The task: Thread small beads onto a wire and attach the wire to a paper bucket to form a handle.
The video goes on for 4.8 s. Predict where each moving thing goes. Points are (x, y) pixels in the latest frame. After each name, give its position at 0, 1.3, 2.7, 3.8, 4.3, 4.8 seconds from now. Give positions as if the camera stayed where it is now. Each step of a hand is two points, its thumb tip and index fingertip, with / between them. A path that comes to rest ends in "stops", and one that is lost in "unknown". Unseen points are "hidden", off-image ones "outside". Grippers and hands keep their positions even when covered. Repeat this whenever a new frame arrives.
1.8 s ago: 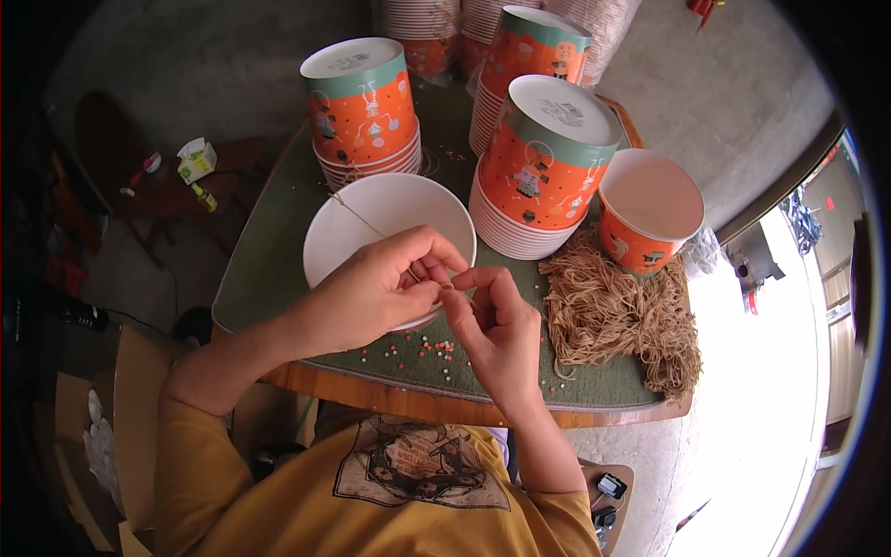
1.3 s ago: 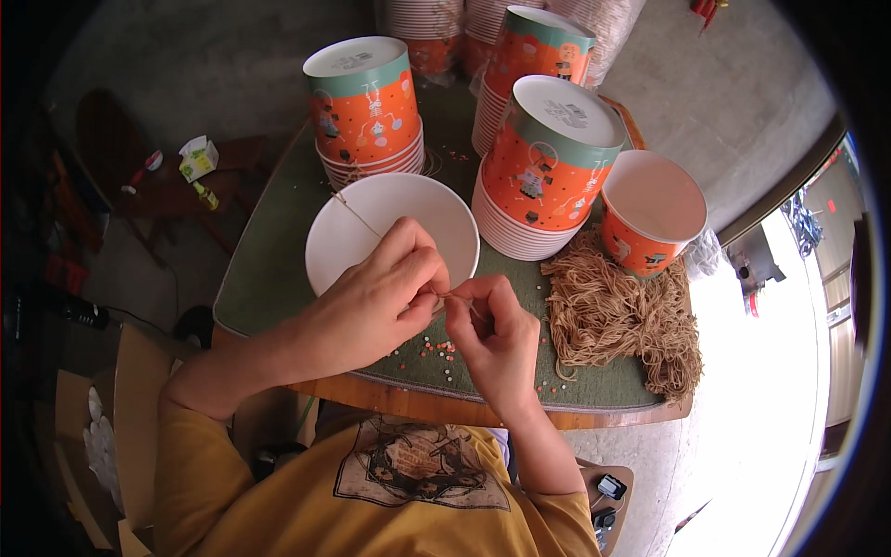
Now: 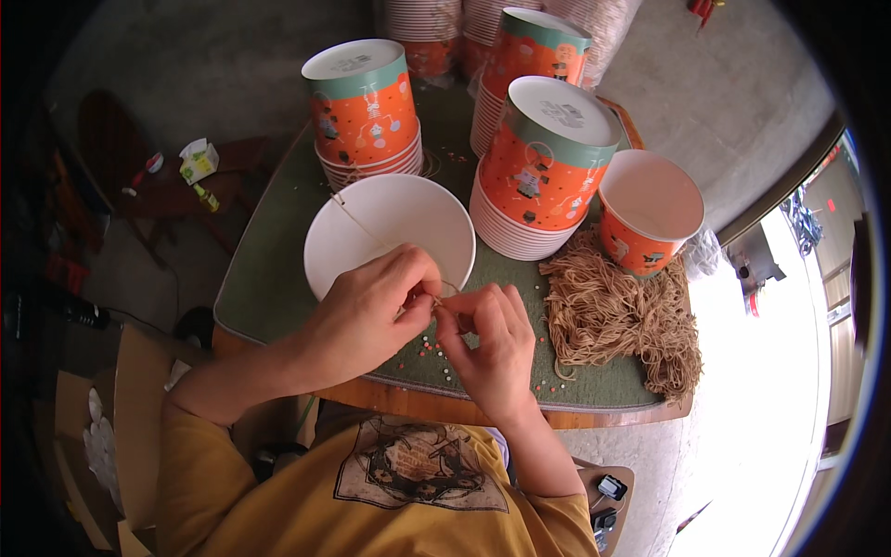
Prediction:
strand of tan twine: (381, 244) (382, 244) (384, 235) (387, 238) (396, 238) (400, 241)
left hand: (422, 302)/(425, 288) (433, 300)/(428, 292) (448, 294)/(448, 272) (447, 298)/(446, 276) (434, 303)/(439, 284) (439, 314)/(438, 305)
right hand: (442, 313)/(456, 310) (443, 313)/(457, 308) (458, 298)/(472, 295) (457, 310)/(465, 299) (460, 302)/(466, 297) (464, 309)/(471, 308)

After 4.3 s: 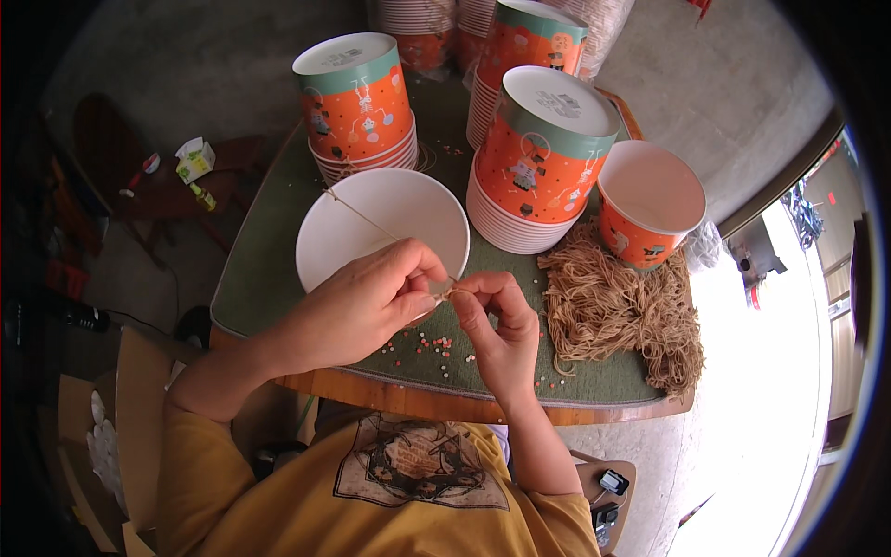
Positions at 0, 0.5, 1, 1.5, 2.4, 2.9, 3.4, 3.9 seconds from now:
strand of tan twine: (388, 234) (392, 237) (399, 240) (399, 240) (393, 239) (380, 233) (383, 237) (413, 282)
left hand: (428, 299)/(433, 280) (433, 311)/(432, 302) (442, 308)/(449, 298) (439, 307)/(447, 295) (437, 304)/(437, 294) (423, 297)/(425, 295) (417, 310)/(425, 305) (418, 352)/(427, 343)
right hand: (455, 298)/(461, 293) (459, 305)/(467, 304) (461, 313)/(464, 312) (464, 311)/(466, 310) (465, 326)/(471, 326) (440, 335)/(459, 322) (440, 336)/(450, 327) (429, 375)/(434, 363)

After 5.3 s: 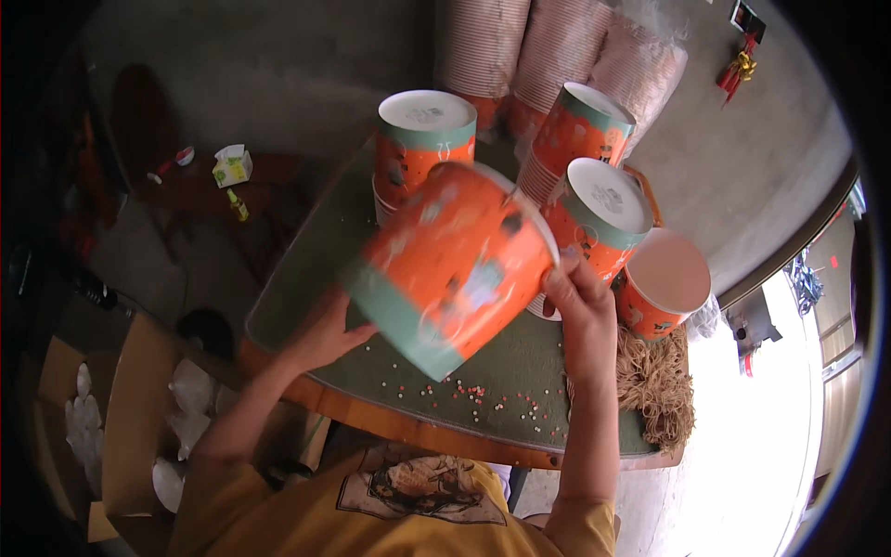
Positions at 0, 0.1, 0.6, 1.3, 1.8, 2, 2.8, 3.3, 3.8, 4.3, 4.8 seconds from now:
orange and teal paper bucket: (452, 267) (435, 219) (437, 111) (428, 147) stops
orange and teal paper bucket: (663, 283) (663, 283) (663, 283) (663, 283) (663, 283) (663, 283) (666, 283) (632, 326) (487, 298) stops
strand of tan twine: hidden hidden hidden hidden hidden hidden hidden hidden (580, 390) (534, 394) (543, 419)
left hand: (372, 322)/(372, 281) (374, 295)/(377, 228) (426, 145)/(379, 71) (436, 178)/(374, 127) (433, 182)/(379, 129) (430, 182)/(378, 129) (501, 307)/(521, 289) (581, 374)/(599, 364) (476, 368)/(499, 348) (481, 401)/(511, 385) (447, 423)/(457, 411)
right hand: (538, 278)/(534, 281) (556, 205)/(539, 214) (487, 128)/(492, 120) (475, 149)/(473, 145) (465, 163)/(477, 154) (462, 164)/(474, 155) (648, 316)/(658, 304) (678, 394)/(689, 378) (578, 392)/(584, 387) (535, 412)/(538, 399) (470, 435)/(476, 419)

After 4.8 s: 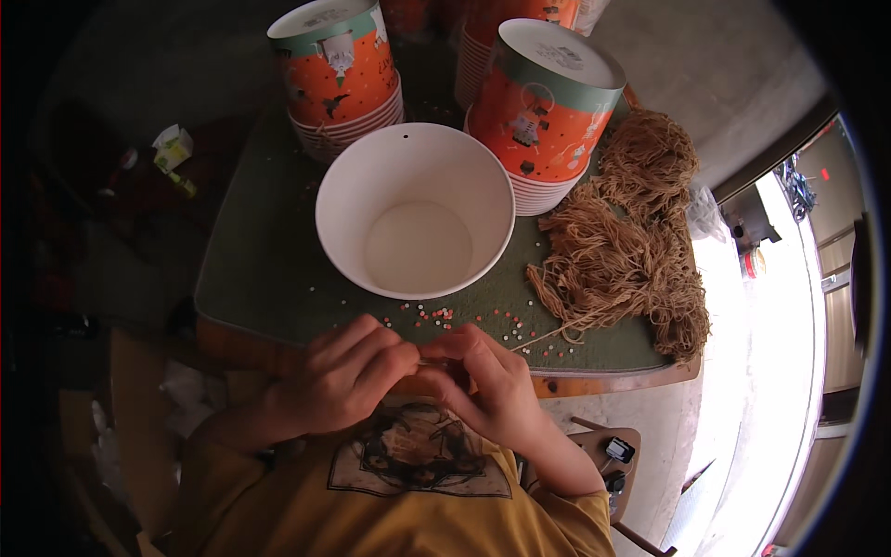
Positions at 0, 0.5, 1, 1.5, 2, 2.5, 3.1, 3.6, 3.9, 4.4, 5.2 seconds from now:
orange and teal paper bucket: (415, 212) (408, 216) (411, 214) (413, 213) (407, 210) (393, 198) stops
strand of tan twine: (522, 345) (539, 326) (550, 327) (547, 323) (544, 321) (560, 300) (467, 231) (478, 223) (491, 239) (492, 244) (476, 247)
left hand: (404, 366)/(409, 351) (399, 303)/(418, 283) (415, 300)/(448, 268) (428, 293)/(449, 260) (433, 265)/(431, 261) (457, 276)/(471, 236) (457, 254)/(454, 255) (465, 237)/(461, 237) (475, 247)/(471, 257) (475, 239)/(474, 250) (464, 248)/(464, 229)
right hand: (433, 377)/(434, 357) (445, 330)/(454, 320) (458, 316)/(465, 306) (454, 310)/(460, 295) (446, 305)/(464, 290) (462, 261)/(458, 263) (484, 247)/(481, 234) (452, 270)/(452, 275) (511, 188)/(481, 207) (474, 261)/(484, 264) (476, 253)/(487, 241)

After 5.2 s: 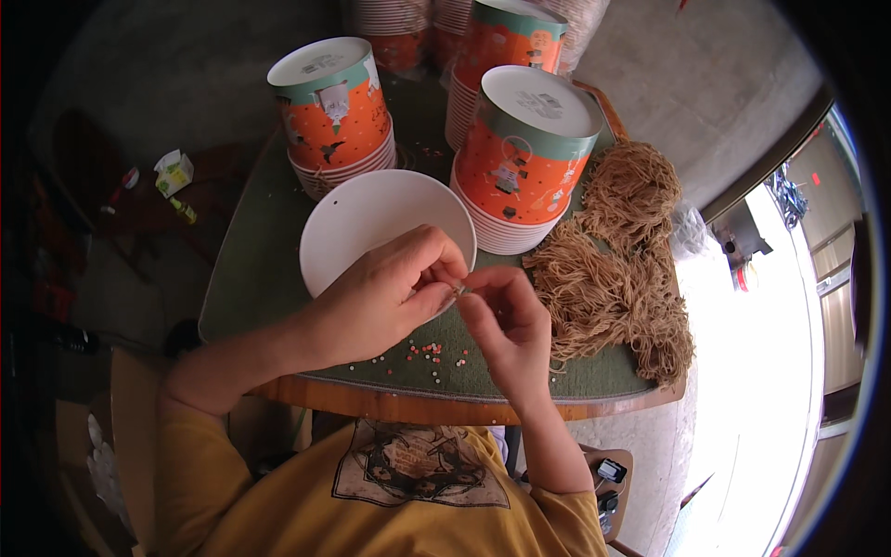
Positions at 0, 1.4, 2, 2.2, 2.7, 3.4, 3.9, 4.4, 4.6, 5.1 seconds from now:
strand of tan twine: (461, 291) (443, 296) (443, 297) (449, 290) (451, 288) (452, 291) (450, 305) (447, 324) (424, 338) (397, 382)
left hand: (449, 292)/(449, 275) (425, 291)/(431, 283) (434, 298)/(435, 284) (438, 294)/(443, 268) (443, 294)/(444, 245) (445, 298)/(453, 256) (439, 297)/(439, 288) (430, 306)/(437, 292) (398, 311)/(409, 298) (414, 346)/(426, 344)
right hand: (461, 296)/(471, 285) (441, 312)/(456, 305) (450, 303)/(464, 298) (454, 294)/(467, 292) (463, 301)/(469, 293) (459, 296)/(460, 293) (462, 310)/(462, 314) (437, 327)/(437, 334) (426, 350)/(412, 357) (389, 404)/(379, 401)

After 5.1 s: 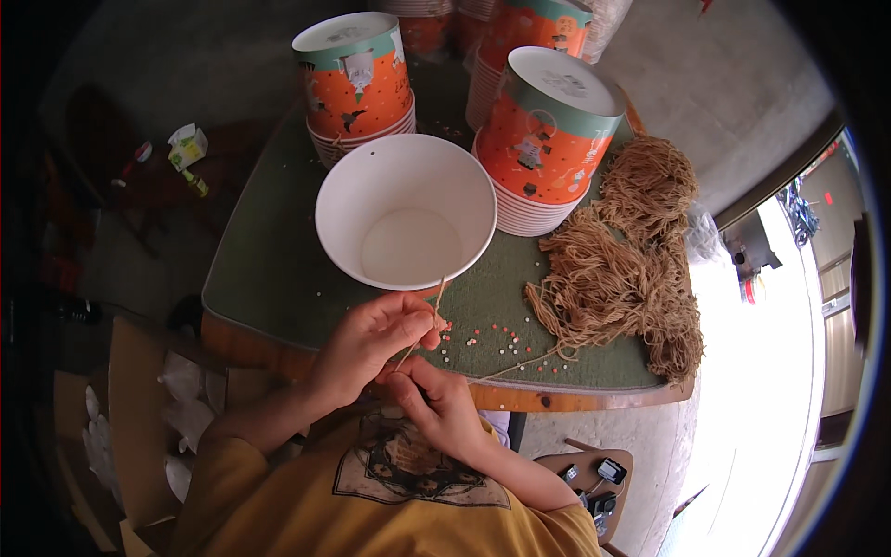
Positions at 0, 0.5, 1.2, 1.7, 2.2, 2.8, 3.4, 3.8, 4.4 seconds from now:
orange and teal paper bucket: (405, 214) (423, 197) (420, 188) (391, 216) (385, 215) (385, 215) (386, 213) (386, 211) (383, 205)
strand of tan twine: (405, 356) (380, 332) (411, 318) (454, 217) (454, 218) (443, 215) stops
left hand: (426, 318)/(439, 318) (384, 247)/(395, 258) (476, 287)/(475, 227) (310, 193)/(302, 195) (437, 354)/(429, 348) (390, 310)/(390, 301) (389, 286)/(397, 269) (391, 268)/(387, 262) (426, 255)/(418, 260)
right hand: (395, 381)/(385, 377) (380, 375)/(375, 376) (442, 438)/(421, 430) (546, 240)/(539, 265) (510, 263)/(486, 268) (453, 326)/(466, 328) (442, 307)/(457, 308) (433, 283)/(444, 287) (426, 283)/(443, 281)

